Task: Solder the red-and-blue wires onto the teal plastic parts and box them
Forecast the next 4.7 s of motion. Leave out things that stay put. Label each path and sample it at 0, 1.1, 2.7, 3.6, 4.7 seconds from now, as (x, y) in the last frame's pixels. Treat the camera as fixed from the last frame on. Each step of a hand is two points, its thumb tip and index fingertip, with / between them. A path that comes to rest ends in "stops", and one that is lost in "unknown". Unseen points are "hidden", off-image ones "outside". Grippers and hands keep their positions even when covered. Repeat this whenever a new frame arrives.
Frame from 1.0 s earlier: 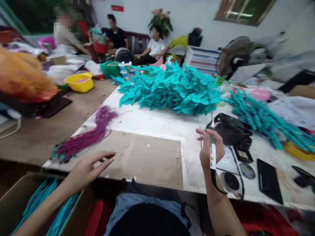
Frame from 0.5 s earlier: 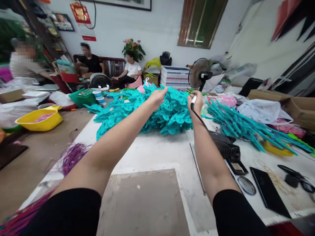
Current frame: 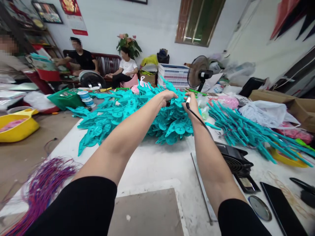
white-handled soldering iron: (188, 100) outside outside (173, 228) (166, 212)
teal plastic bow-shaped part: hidden (134, 225) (135, 185) stops
teal plastic bow-shaped part: hidden outside (161, 201) (149, 216) (132, 207)
teal plastic bow-shaped part: hidden (163, 204) (180, 185) stops
left hand: (179, 98)/(178, 97) outside (147, 114)/(141, 103) unknown
right hand: (182, 103)/(185, 95) outside (162, 223)/(163, 212) (160, 218)/(161, 204) (149, 212)/(153, 191)

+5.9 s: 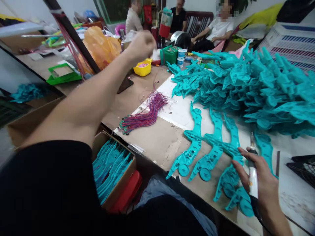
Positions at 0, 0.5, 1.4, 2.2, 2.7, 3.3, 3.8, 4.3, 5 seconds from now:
white-handled soldering iron: (253, 177) (261, 176) outside (300, 187) (205, 136) (236, 204) (223, 200) (220, 199) (222, 203)
red-and-blue wire lead: hidden hidden (241, 137) (210, 148) (194, 133) (199, 136) (198, 138) stops
left hand: (150, 35)/(153, 37) (154, 12)/(155, 14) (180, 120)/(192, 153) (198, 144)/(198, 142) (191, 146)/(184, 145) (189, 151)/(185, 152) stops
right hand: (231, 164)/(239, 153) (240, 153)/(249, 145) (252, 144)/(273, 133) (230, 151)/(240, 138) (198, 126)/(193, 126) (211, 174)/(209, 167) (203, 174)/(201, 167) (204, 176)/(202, 167) (204, 177)/(203, 168)

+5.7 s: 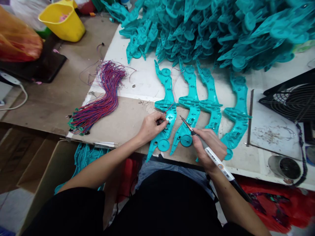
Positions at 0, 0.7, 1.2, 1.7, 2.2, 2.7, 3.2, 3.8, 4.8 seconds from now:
white-handled soldering iron: (217, 161) (211, 164) (201, 165) (201, 166) (204, 167) (218, 150) (205, 133) (204, 134) (206, 132)
red-and-blue wire lead: (175, 102) (174, 102) (174, 102) (173, 101) (174, 101) (174, 101) (176, 96) (172, 93) (162, 101)
left hand: (166, 121)/(165, 123) (161, 126)/(160, 127) (160, 128)/(160, 128) (160, 128)/(160, 128) (160, 128)/(160, 129) (160, 128)/(160, 128) (171, 115)/(173, 109) (170, 95)/(165, 86) (157, 71)/(153, 69)
right hand: (193, 136)/(191, 129) (187, 142)/(183, 136) (179, 147)/(175, 141) (179, 147)/(174, 141) (181, 146)/(177, 141) (197, 130)/(198, 121) (192, 119)/(193, 110) (191, 122)/(192, 112) (192, 121)/(193, 110)

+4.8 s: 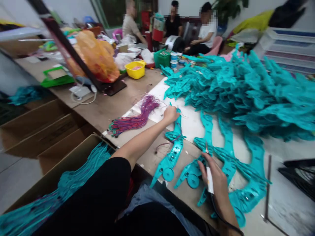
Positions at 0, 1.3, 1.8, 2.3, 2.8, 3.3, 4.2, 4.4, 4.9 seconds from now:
white-handled soldering iron: (210, 178) hidden hidden (237, 192) (295, 183) hidden (224, 149) (217, 153) (218, 176)
red-and-blue wire lead: hidden hidden (140, 67) outside (223, 50) (234, 198) (192, 154) (192, 151) (193, 150)
left hand: (178, 112)/(176, 110) (152, 86)/(152, 82) (143, 61)/(143, 63) outside (229, 34)/(244, 32) (192, 184)/(209, 171) (197, 167)/(193, 170) (195, 158)/(193, 161) (192, 160)/(190, 154)

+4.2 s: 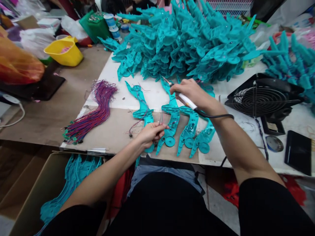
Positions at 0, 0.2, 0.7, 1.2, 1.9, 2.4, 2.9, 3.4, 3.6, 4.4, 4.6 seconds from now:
white-handled soldering iron: (186, 100) (183, 106) (188, 124) (188, 124) (278, 171) (285, 172) (246, 160) (207, 149) (205, 149) (202, 154) (201, 155)
red-and-blue wire lead: (162, 117) (163, 114) (164, 113) (161, 110) (166, 108) (167, 108) (168, 106) (164, 102) stops
left hand: (169, 124)/(168, 129) (167, 119)/(166, 122) (165, 121)/(163, 118) (172, 128)/(173, 130) (171, 126)/(169, 127) (175, 126)/(170, 127) (175, 123)/(172, 124) (173, 122)/(173, 122) (172, 122)/(172, 122) (170, 126)/(169, 126) (170, 126)/(169, 126)
right hand: (176, 96)/(172, 95) (172, 102)/(169, 100) (176, 118)/(175, 113) (176, 120)/(175, 114) (260, 145)/(256, 141) (270, 149)/(263, 147) unknown

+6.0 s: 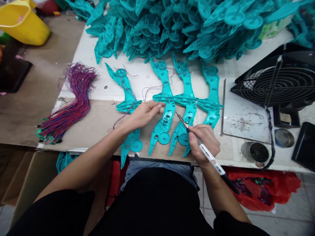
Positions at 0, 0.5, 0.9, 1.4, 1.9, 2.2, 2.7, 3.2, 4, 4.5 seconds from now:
white-handled soldering iron: (208, 153) (204, 152) (200, 151) (203, 152) (205, 152) (214, 145) (197, 127) (199, 126) (182, 125) (186, 123)
teal plastic bow-shaped part: (165, 98) (165, 98) (165, 98) (165, 98) (165, 98) (168, 101) (169, 99) (152, 93) (133, 92) (133, 92)
red-and-blue wire lead: (151, 88) (150, 88) (150, 87) (150, 87) (150, 86) (150, 85) (149, 89) (133, 91) hidden hidden
left hand: (160, 105)/(164, 109) (166, 113)/(166, 115) (164, 115)/(165, 117) (165, 115)/(164, 117) (165, 115)/(165, 116) (167, 107)/(164, 98) (175, 124)/(172, 113) (153, 124)/(153, 113) (58, 101)/(59, 99) (50, 99)/(55, 103)
right hand: (190, 133)/(187, 127) (185, 133)/(183, 127) (182, 132)/(179, 127) (184, 132)/(181, 127) (188, 133)/(186, 126) (199, 125)/(200, 116) (188, 118)/(188, 110) (189, 117)/(191, 108) (169, 117)/(174, 100) (173, 114)/(181, 101)

